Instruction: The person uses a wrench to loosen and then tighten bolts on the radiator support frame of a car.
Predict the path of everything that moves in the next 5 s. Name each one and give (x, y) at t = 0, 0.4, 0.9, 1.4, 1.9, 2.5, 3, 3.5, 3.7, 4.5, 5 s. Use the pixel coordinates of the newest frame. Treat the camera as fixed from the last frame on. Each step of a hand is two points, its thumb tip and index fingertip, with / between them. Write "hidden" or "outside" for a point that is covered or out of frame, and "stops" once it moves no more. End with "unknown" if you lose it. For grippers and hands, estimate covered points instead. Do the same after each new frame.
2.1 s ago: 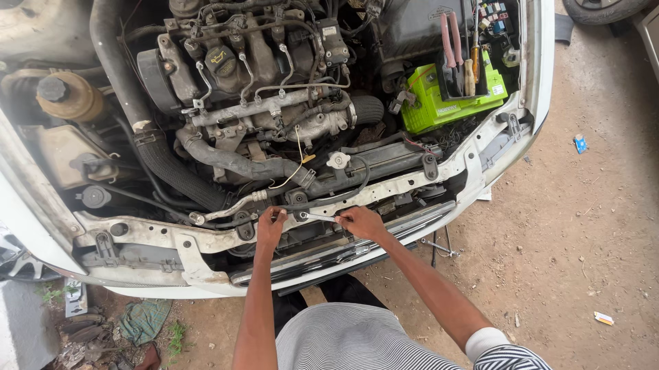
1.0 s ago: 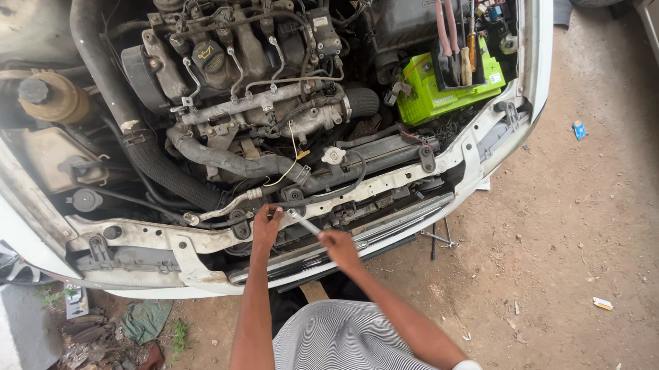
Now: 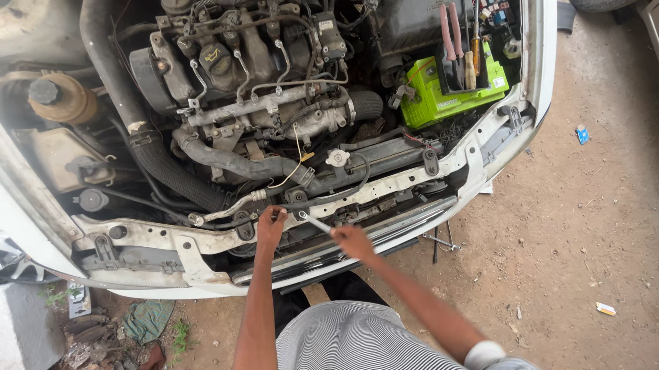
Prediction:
silver ring wrench: (322, 226) (291, 232) (327, 220) (325, 218) (327, 216) (306, 237) (289, 235) (328, 221) (321, 226) (322, 221) (316, 229)
right hand: (331, 234)/(330, 239) (284, 246)/(278, 258) (337, 221)/(351, 235) (335, 217)/(341, 222) (335, 214)/(341, 219) (308, 258)/(304, 260) (276, 250)/(271, 249) (340, 229)/(340, 238) (335, 231)/(337, 241) (335, 225)/(341, 236) (326, 246)/(323, 247)

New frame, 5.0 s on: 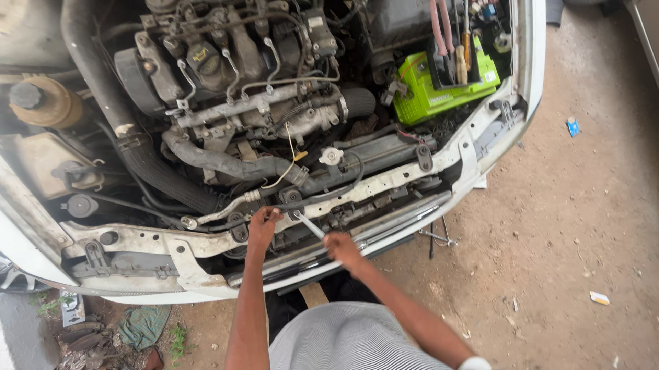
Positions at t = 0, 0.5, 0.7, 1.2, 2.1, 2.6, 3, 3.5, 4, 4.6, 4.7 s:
silver ring wrench: (314, 228) (276, 229) (280, 227) (322, 221) (281, 225) (275, 231) (309, 221) (325, 222) (313, 235) (280, 244) (304, 235)
right hand: (325, 245)/(322, 246) (261, 243)/(260, 247) (279, 250)/(277, 254) (336, 225)/(346, 236) (249, 241)/(245, 244) (264, 248)/(259, 252) (325, 231)/(323, 234) (340, 226)/(342, 229) (322, 247)/(320, 255) (280, 265)/(280, 263) (314, 250)/(317, 261)

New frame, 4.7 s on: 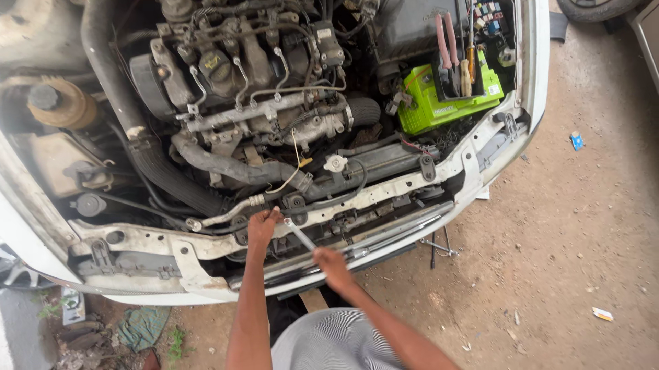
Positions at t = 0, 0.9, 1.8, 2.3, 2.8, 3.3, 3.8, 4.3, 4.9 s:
silver ring wrench: (305, 239) (286, 241) (322, 227) (292, 242) (300, 246) (340, 237) (320, 225) (325, 222) (305, 240)
left hand: (277, 209)/(282, 219) (278, 210)/(283, 221) (278, 207)/(283, 217) (279, 208)/(282, 218) (279, 210)/(284, 218) (301, 230)/(286, 220) (300, 226)/(286, 217) (300, 226)/(287, 218) (283, 221)/(284, 214)
right hand: (314, 255)/(317, 266) (270, 255)/(268, 259) (334, 227)/(345, 240) (287, 247)/(278, 260) (309, 265)/(308, 270) (351, 246)/(350, 254) (334, 231)/(338, 239) (341, 227)/(347, 234) (307, 253)/(304, 266)

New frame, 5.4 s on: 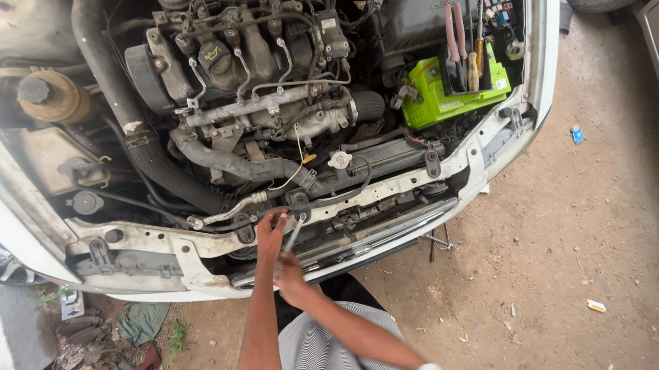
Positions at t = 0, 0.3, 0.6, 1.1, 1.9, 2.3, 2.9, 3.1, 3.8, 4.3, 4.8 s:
silver ring wrench: (292, 238) (282, 235) (281, 230) (280, 230) (320, 224) (319, 227) (284, 229) (278, 213) (327, 225) (324, 224) (320, 228)
left hand: (284, 216)/(285, 212) (272, 211)/(280, 208) (278, 206)/(280, 206) (252, 215)/(256, 212) (295, 220)/(278, 206) (302, 218)/(278, 201) (281, 209)/(277, 196) (272, 204)/(272, 194) (286, 216)/(279, 206) stops
right hand: (279, 255)/(275, 253) (267, 248)/(263, 252) (254, 230)/(253, 235) (268, 230)/(268, 229) (328, 226)/(339, 241) (327, 233)/(330, 238) (266, 236)/(265, 236) (266, 228)/(261, 232) (336, 228)/(343, 242) (332, 226)/(342, 239) (327, 232)/(335, 244)

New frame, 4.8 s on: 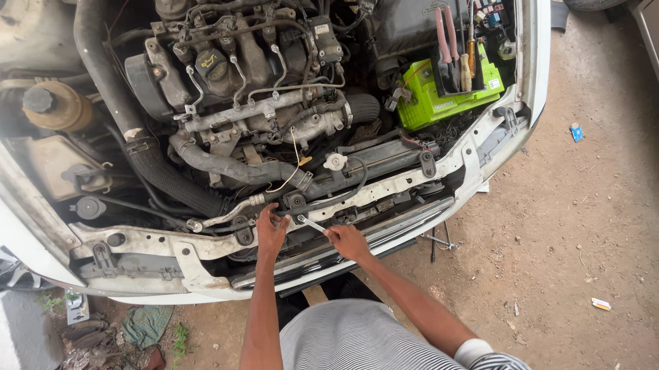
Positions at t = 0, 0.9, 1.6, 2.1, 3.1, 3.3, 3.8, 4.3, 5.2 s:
silver ring wrench: (318, 227) (276, 233) (333, 226) (321, 225) (323, 226) (322, 226) (323, 226) (295, 241) (323, 228)
left hand: (289, 217)/(277, 204) (279, 207)/(278, 205) (282, 208)/(278, 203) (281, 210)/(276, 203) (286, 214)/(278, 206) (294, 217)/(278, 205) (298, 219)/(275, 202) (305, 220)/(278, 204) (293, 214)/(279, 202)
right hand: (325, 231)/(334, 243) (271, 239)/(266, 253) (346, 234)/(344, 232) (331, 231)/(336, 238) (336, 230)/(339, 238) (335, 230)/(339, 237) (333, 229)/(337, 236) (281, 250)/(276, 258) (333, 231)/(339, 243)

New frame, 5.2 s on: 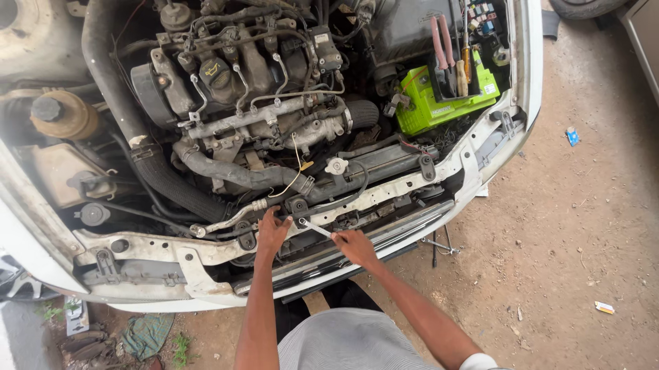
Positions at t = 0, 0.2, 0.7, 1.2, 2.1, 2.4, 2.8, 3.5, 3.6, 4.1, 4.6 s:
silver ring wrench: (322, 231) (324, 229) (312, 244) (303, 251) (314, 240) (291, 237) (322, 244) (324, 221) (324, 219) (318, 218) (316, 215)
right hand: (332, 234)/(338, 246) (335, 230)/(343, 239) (312, 255)/(308, 261) (308, 270)/(304, 283) (316, 249)/(315, 260) (271, 247)/(268, 247) (333, 249)/(343, 268) (336, 220)/(342, 222) (334, 217)/(341, 219) (329, 216)/(334, 217) (327, 212)/(333, 213)

